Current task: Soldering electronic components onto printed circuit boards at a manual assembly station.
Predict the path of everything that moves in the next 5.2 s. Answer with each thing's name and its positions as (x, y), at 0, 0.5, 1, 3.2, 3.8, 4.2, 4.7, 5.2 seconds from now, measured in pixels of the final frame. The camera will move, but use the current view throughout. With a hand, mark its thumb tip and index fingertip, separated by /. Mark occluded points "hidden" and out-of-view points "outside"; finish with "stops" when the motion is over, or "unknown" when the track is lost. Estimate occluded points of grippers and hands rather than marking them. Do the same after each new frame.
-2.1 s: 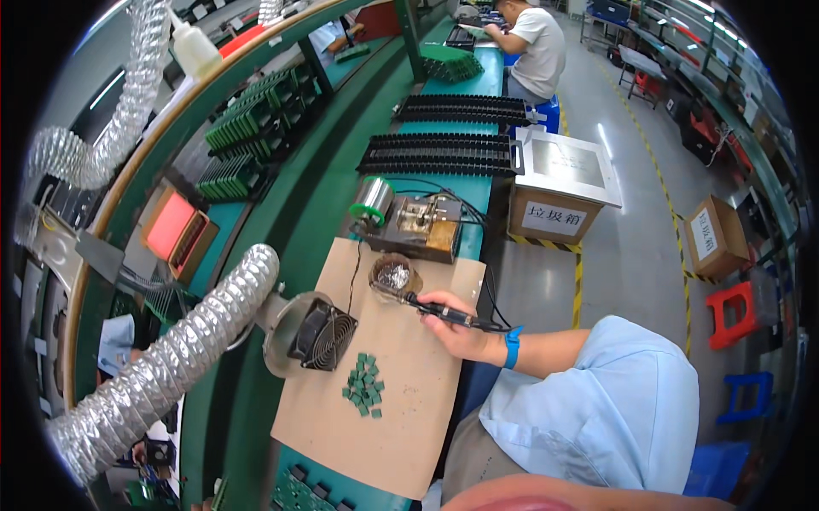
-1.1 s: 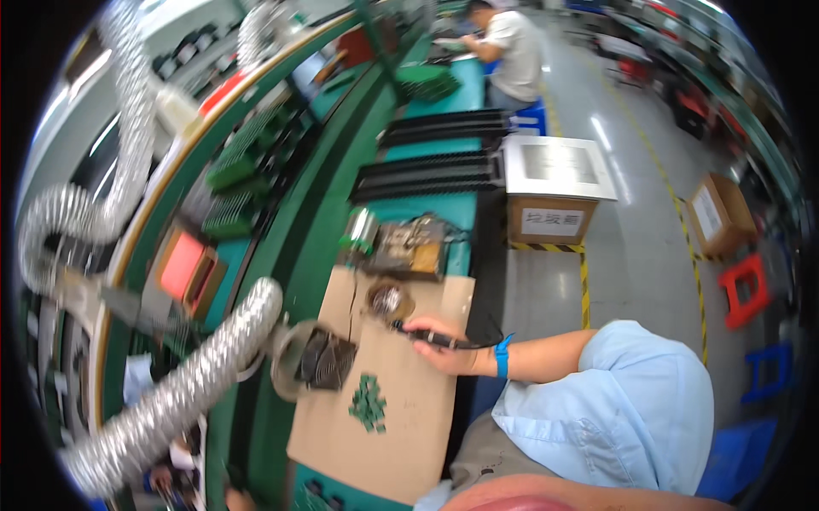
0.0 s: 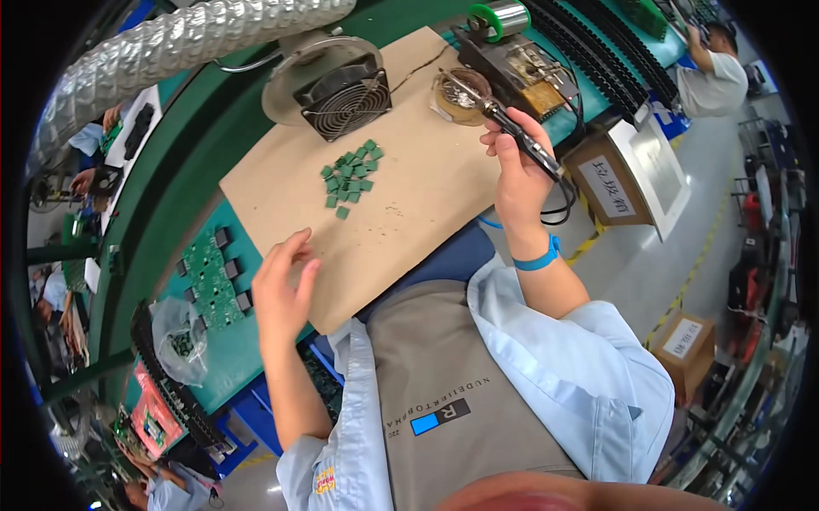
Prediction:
black-handled soldering iron: (503, 119) (557, 115) (561, 122) (538, 137) (556, 141) (544, 136) (533, 119) (505, 102)
left hand: (309, 264)/(303, 238) (318, 252)/(313, 235) (317, 252)/(311, 236) (318, 254)/(313, 238) (319, 253)/(315, 238) (346, 235)/(344, 211) (358, 211)/(350, 201) (365, 225)/(355, 219)
right hand: (500, 137)/(509, 112) (589, 140)/(573, 106) (590, 147)/(579, 110) (555, 156)/(546, 131) (589, 167)/(564, 134) (564, 157)/(553, 130) (551, 139)/(539, 117) (526, 124)/(515, 101)

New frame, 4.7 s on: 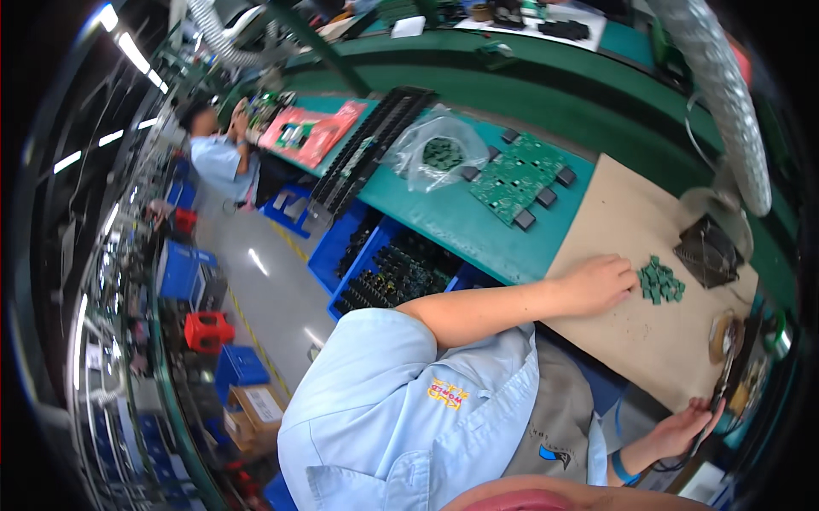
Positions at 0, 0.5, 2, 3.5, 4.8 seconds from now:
black-handled soldering iron: (719, 390) (727, 364) (718, 373) (717, 368) (722, 340)
green circuit board with white relays: (493, 54) (493, 54) (493, 54) (549, 86) (575, 253)
left hand: (622, 289)/(630, 280) (616, 301)/(619, 291) (448, 77)/(464, 61) (536, 75)/(526, 79) (546, 283)/(551, 272)
right hand: (710, 410)/(721, 392) (718, 387)/(729, 370) (705, 389)/(719, 380) (699, 383)/(716, 376) (712, 367)/(718, 352)

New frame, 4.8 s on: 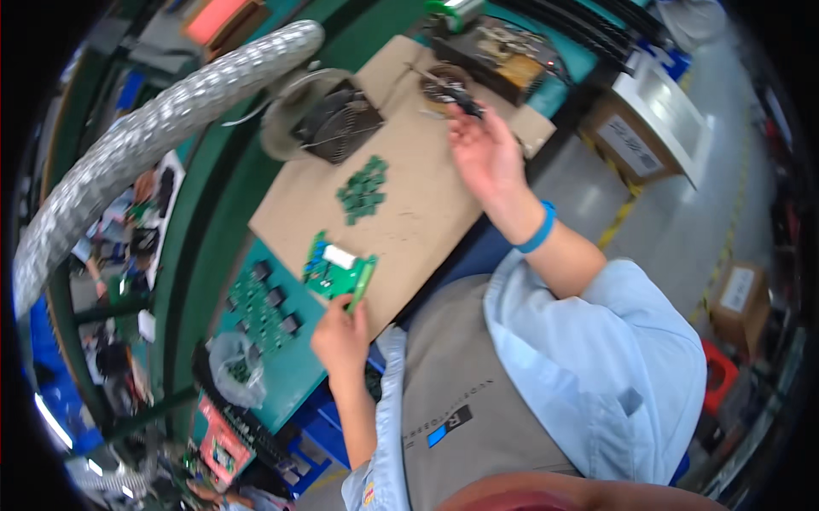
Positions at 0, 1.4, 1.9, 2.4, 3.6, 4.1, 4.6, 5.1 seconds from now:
black-handled soldering iron: (461, 100) (482, 109) stops
green circuit board with white relays: (338, 271) (326, 278) (326, 278) (348, 268) (357, 268) (353, 262) (340, 287) (359, 302)
small square green component: hidden hidden (406, 280) (408, 266) hidden hidden (397, 211) (417, 220)
left hand: (361, 305)/(351, 300) (382, 288)/(350, 249) (406, 284)/(347, 250) (340, 281)/(306, 264) (413, 279)/(307, 258) (409, 277)/(309, 257) (335, 326)/(322, 259) (309, 351)/(342, 246)
right hand: (494, 113)/(478, 103) (404, 298)/(390, 290) (411, 287)/(405, 282) (413, 275)/(398, 268) (403, 259)/(388, 257) (397, 257)/(383, 254) (408, 210)/(392, 198) (422, 226)/(405, 207)

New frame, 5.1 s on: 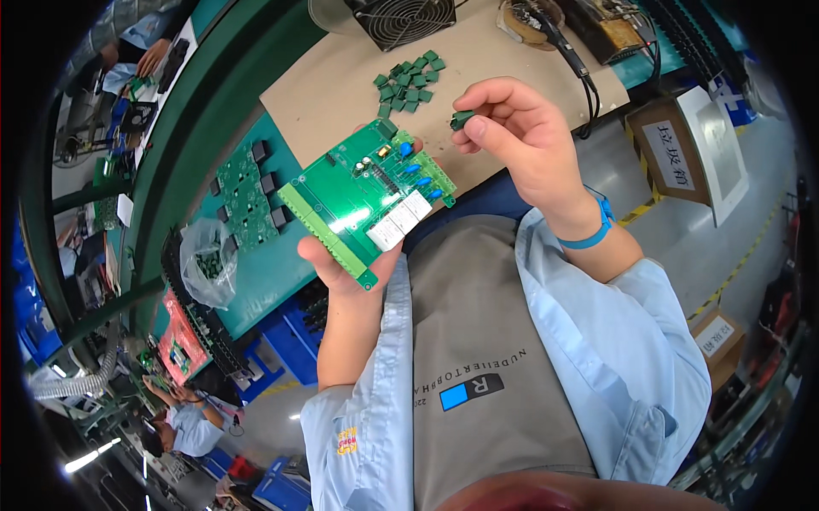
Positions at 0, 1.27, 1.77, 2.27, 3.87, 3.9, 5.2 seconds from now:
green circuit board with white relays: (366, 199) (370, 203) (375, 202) (375, 202) (368, 177) (369, 178) (389, 136)
small square green component: (462, 120) (406, 151) (405, 164) (403, 167) hidden hidden hidden
left hand: (290, 250)/(358, 132) (267, 238)/(354, 145) (277, 226)/(362, 147) (277, 225)/(360, 149) (309, 203)/(370, 127) (314, 203)/(369, 127) (389, 205)/(379, 181)
right hand: (467, 129)/(452, 102) (431, 154)/(407, 141) (429, 156)/(415, 152) (429, 159)/(414, 156) (432, 188)/(395, 148) (431, 185)/(394, 147) (455, 143)/(428, 120)

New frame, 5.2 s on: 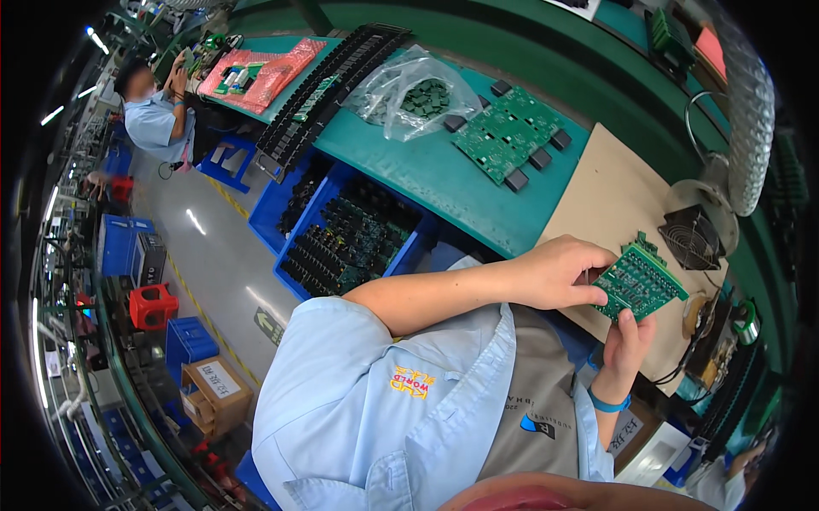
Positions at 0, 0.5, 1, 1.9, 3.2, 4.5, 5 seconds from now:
green circuit board with white relays: (637, 282) (642, 284) (639, 281) hidden (619, 251) (597, 358) (594, 248)
green circuit board with white relays: (315, 98) (322, 89) (298, 62) (314, 84) (366, 108) stops
left hand: (593, 299)/(606, 284) (314, 102)/(307, 90) (280, 80)/(283, 73) (290, 96)/(301, 94) (582, 280)/(600, 256) (592, 320)/(625, 315) (584, 276)/(605, 252)

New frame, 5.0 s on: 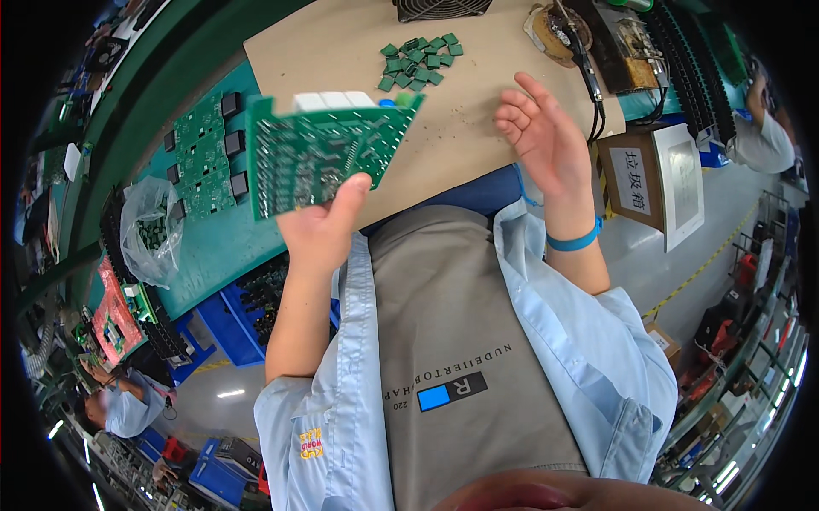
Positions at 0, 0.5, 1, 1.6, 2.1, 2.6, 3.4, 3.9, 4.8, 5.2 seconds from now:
black-handled soldering iron: (585, 66) (605, 57) (544, 124) (490, 134) (474, 142) (473, 144) (478, 145) (472, 143) (482, 141) (582, 85)
green circuit board with white relays: (328, 151) (322, 118) (322, 106) (323, 101) (327, 103) (330, 104) (317, 107) (317, 109) (307, 110) (337, 141)
left hand: (359, 178)/(340, 140) (339, 154)/(324, 116) (354, 137)/(335, 103) (364, 134)/(336, 98) (369, 131)/(341, 100) (374, 134)/(342, 96) (357, 132)/(328, 98) (364, 131)/(333, 99) (360, 133)/(331, 107) (327, 127)/(296, 108)
right hand: (558, 107)/(536, 83) (621, 108)/(613, 82) (549, 158)/(577, 118) (515, 170)/(525, 119) (497, 185)/(517, 136) (493, 187)/(515, 139) (496, 187)/(518, 139) (491, 188)/(511, 142) (502, 191)/(524, 145) (583, 115)/(597, 95)

